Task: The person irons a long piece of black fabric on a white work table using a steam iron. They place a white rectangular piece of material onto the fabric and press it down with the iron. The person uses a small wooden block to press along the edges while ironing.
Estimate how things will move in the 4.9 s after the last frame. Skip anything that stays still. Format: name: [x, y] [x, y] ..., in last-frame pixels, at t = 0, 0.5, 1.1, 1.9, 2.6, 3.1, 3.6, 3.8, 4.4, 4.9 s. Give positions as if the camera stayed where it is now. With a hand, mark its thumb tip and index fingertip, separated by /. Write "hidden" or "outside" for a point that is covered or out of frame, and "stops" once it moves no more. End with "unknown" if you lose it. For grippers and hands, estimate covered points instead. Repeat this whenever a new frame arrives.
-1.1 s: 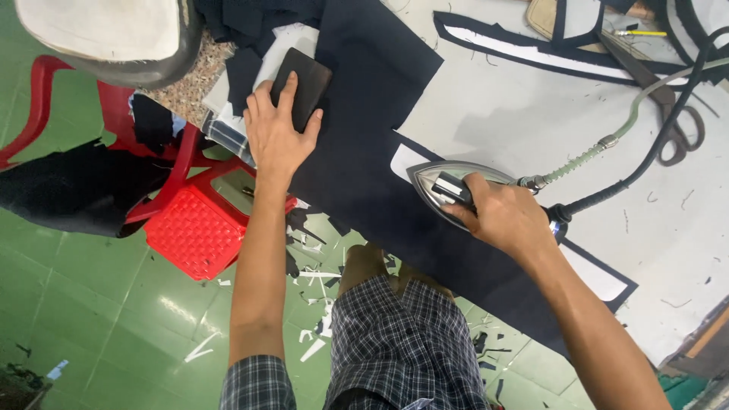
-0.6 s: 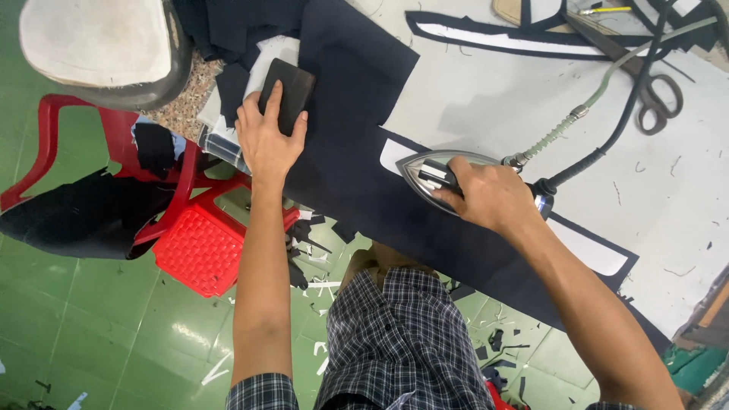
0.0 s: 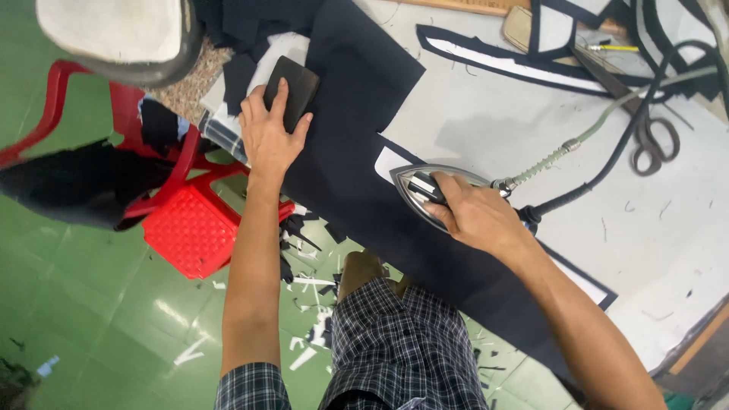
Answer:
steam iron: [453, 200] [463, 206] [498, 230] [511, 236] [508, 235] [483, 217] [380, 168] [381, 168] [368, 161] [378, 168]
dark wooden block: [289, 95] [307, 114] [305, 119] [369, 159] [368, 158] [353, 179] [457, 242] [469, 224] [468, 226] [463, 227]
left hand: [310, 113]/[285, 81] [351, 140]/[298, 102] [337, 133]/[297, 108] [365, 187]/[399, 149] [366, 187]/[396, 146] [367, 198]/[357, 163] [482, 251]/[488, 246] [481, 228]/[492, 230] [478, 248]/[489, 229] [482, 244]/[491, 211]
right hand: [428, 208]/[434, 176] [434, 203]/[462, 194] [474, 239]/[503, 225] [496, 245]/[517, 229] [495, 245]/[515, 226] [463, 225]/[487, 207] [350, 162]/[355, 131] [348, 169]/[359, 132] [340, 159]/[360, 139] [347, 162]/[368, 145]

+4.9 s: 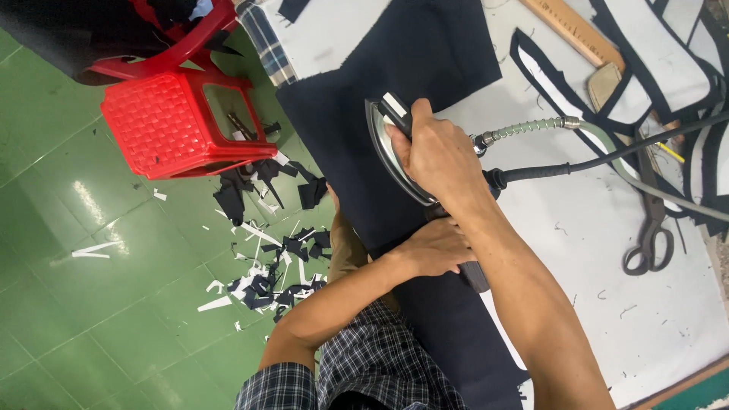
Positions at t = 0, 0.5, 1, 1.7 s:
steam iron: [417, 151] [415, 151] [409, 143] [403, 129]
right hand: [391, 130]/[417, 123] [388, 130]/[417, 125] [383, 122]/[412, 117] [378, 111]/[405, 105]

